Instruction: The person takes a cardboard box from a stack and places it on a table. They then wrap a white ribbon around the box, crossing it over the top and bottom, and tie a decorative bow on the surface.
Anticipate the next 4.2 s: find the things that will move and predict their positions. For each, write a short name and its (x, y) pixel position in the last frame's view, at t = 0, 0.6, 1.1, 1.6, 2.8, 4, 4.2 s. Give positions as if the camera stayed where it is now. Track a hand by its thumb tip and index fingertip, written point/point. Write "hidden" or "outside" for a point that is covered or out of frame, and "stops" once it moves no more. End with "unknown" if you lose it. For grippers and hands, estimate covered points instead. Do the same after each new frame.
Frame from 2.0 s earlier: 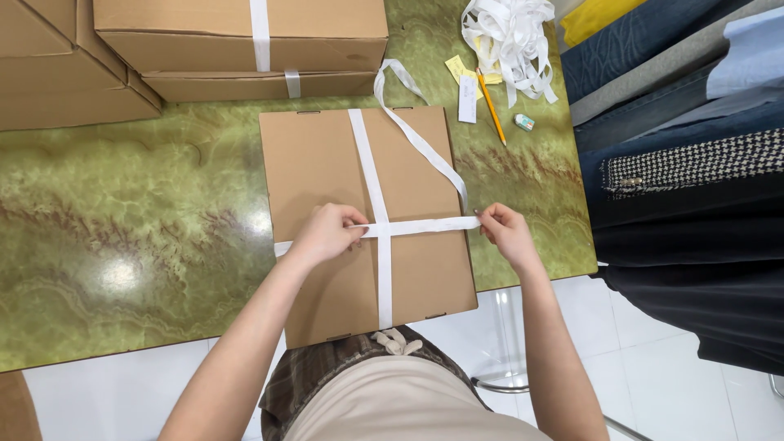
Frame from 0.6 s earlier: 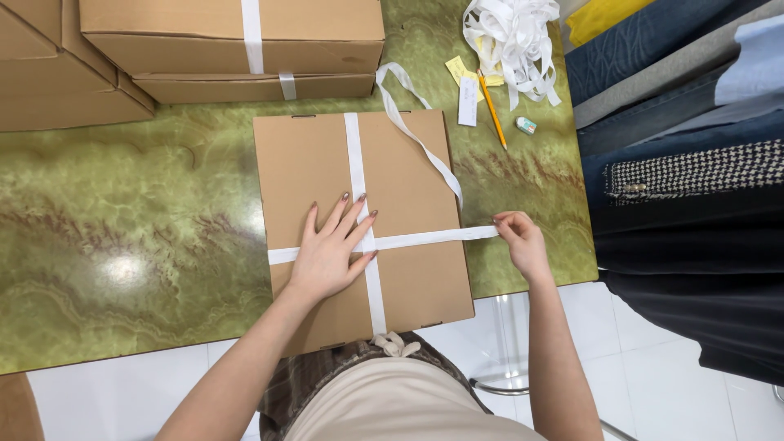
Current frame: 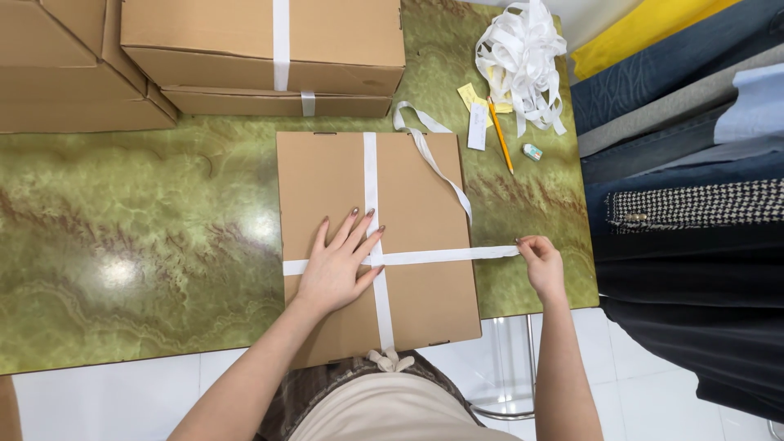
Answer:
left hand: (382, 267)/(383, 230) (381, 267)/(381, 230) (380, 267)/(379, 230) (378, 268)/(378, 230) (336, 169)/(350, 178) (403, 216)/(398, 214) (389, 217)/(388, 227)
right hand: (520, 244)/(521, 251) (533, 242)/(536, 247) (524, 236)/(529, 235) (423, 157)/(441, 162) (410, 201)/(406, 199) (425, 191)/(423, 188) (455, 184)/(451, 183)

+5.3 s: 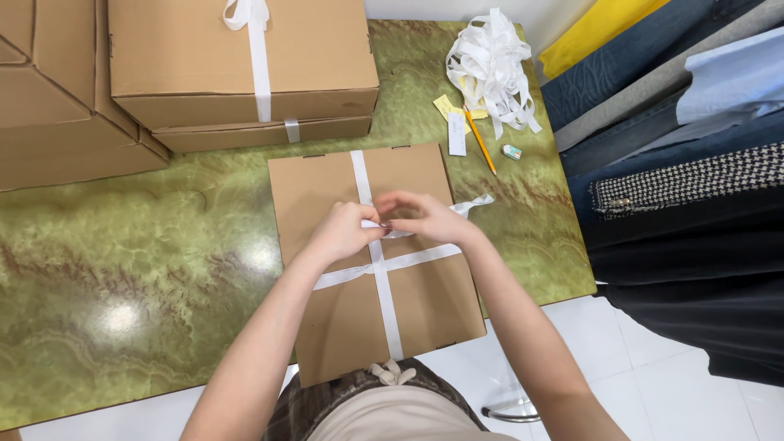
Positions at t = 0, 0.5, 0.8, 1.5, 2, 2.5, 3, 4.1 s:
white ribbon: (379, 262) (378, 261) (378, 262) (383, 258) (384, 256) (377, 254) (376, 250) (374, 235)
left hand: (384, 238)/(380, 235) (366, 224)/(355, 221) (368, 230)/(362, 236) (375, 231)/(378, 238) (373, 228)/(376, 234) (359, 224)/(364, 236) (321, 212)/(326, 214) (186, 232)/(192, 239)
right hand: (388, 225)/(374, 208) (403, 215)/(404, 218) (417, 217)/(418, 219) (406, 218)/(404, 220) (387, 214)/(382, 215) (373, 209)/(372, 219) (381, 204)/(378, 198) (463, 212)/(470, 205)

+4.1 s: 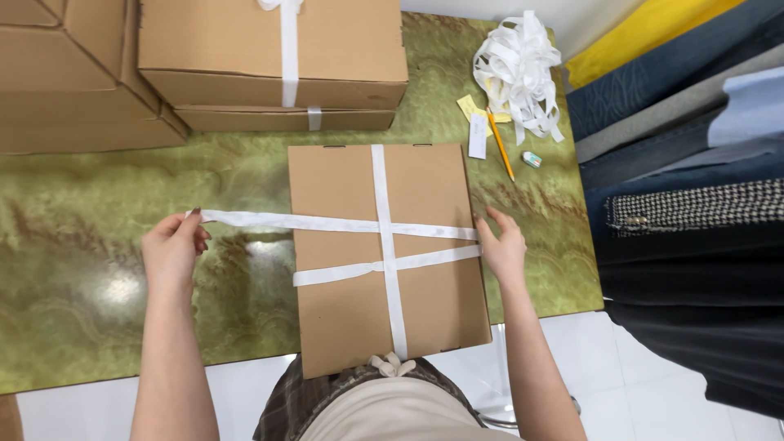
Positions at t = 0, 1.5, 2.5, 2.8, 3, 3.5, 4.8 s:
left hand: (198, 213)/(203, 221) (311, 217)/(283, 208) (296, 221)/(284, 213) (288, 223)/(285, 213) (288, 225)/(286, 213) (283, 226)/(285, 232) (276, 225)/(276, 237)
right hand: (478, 217)/(486, 210) (461, 210)/(459, 214) (449, 176)/(451, 186) (447, 174)/(450, 180) (450, 179)/(464, 179) (478, 217)/(489, 208) (487, 242)/(490, 250)

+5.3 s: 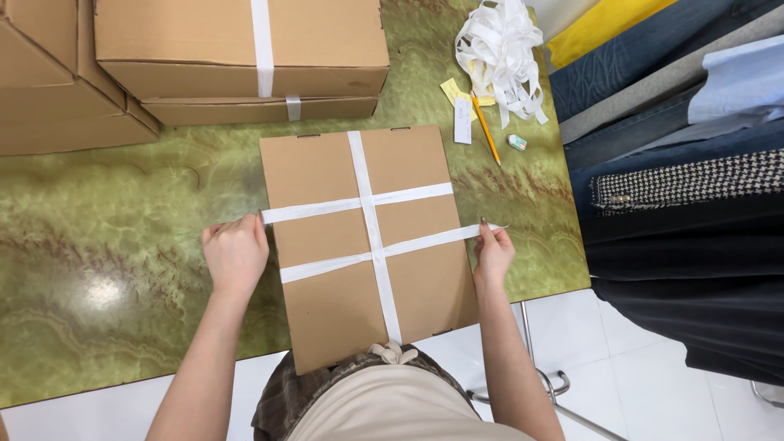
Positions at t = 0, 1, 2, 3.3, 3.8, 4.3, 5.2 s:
left hand: (255, 220)/(255, 232) (267, 236)/(251, 250) (337, 191)/(338, 150) (347, 209)/(340, 201) (343, 211)/(328, 221) (348, 195)/(355, 203) (363, 210)/(354, 225)
right hand: (482, 222)/(483, 232) (313, 145)/(323, 152) (343, 189)/(339, 204) (368, 177)/(362, 192) (368, 178)/(360, 190) (351, 195)/(345, 202) (357, 173)/(359, 184)

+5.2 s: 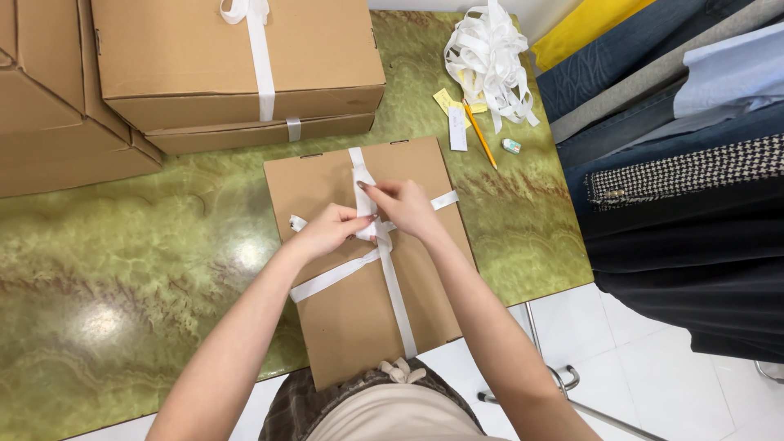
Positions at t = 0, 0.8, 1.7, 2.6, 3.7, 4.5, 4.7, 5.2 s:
left hand: (374, 226)/(366, 242) (361, 207)/(359, 232) (370, 227)/(366, 238) (356, 230)/(357, 233) (340, 215)/(329, 225) (358, 229)/(358, 202) (368, 245)/(375, 203) (388, 227)/(384, 242)
right hand: (365, 190)/(366, 201) (387, 248)/(379, 228) (378, 236)/(376, 237) (445, 241)/(449, 251) (468, 252)/(468, 244) (375, 226)/(372, 229) (379, 222)/(376, 224) (401, 222)/(396, 216)

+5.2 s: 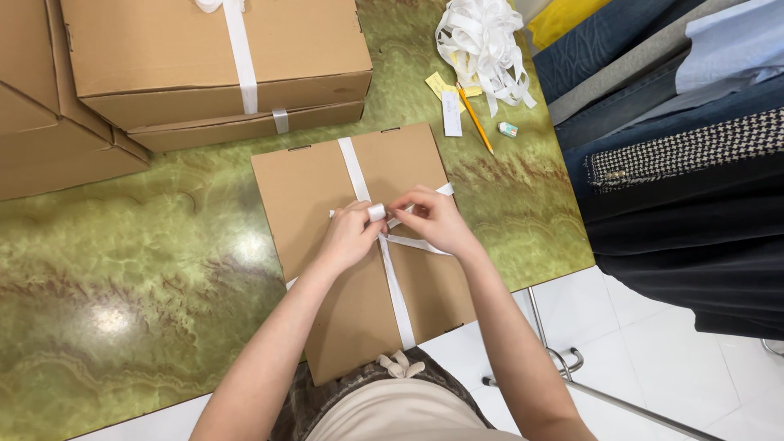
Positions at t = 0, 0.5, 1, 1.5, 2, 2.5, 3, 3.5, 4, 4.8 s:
left hand: (382, 222)/(379, 237) (388, 223)/(383, 242) (398, 232)/(395, 256) (377, 214)/(387, 232) (382, 212)/(396, 229) (376, 214)/(388, 230) (362, 208)/(367, 231) (384, 215)/(391, 223) (374, 220)/(375, 219) (371, 221)/(366, 231)
right hand: (395, 216)/(389, 211) (416, 255)/(422, 248) (413, 219)/(413, 216) (399, 206)/(397, 226) (385, 221)/(389, 228) (394, 214)/(388, 215) (396, 213)/(390, 222) (390, 215)/(381, 219) (381, 229)/(378, 228) (387, 211)/(390, 221)

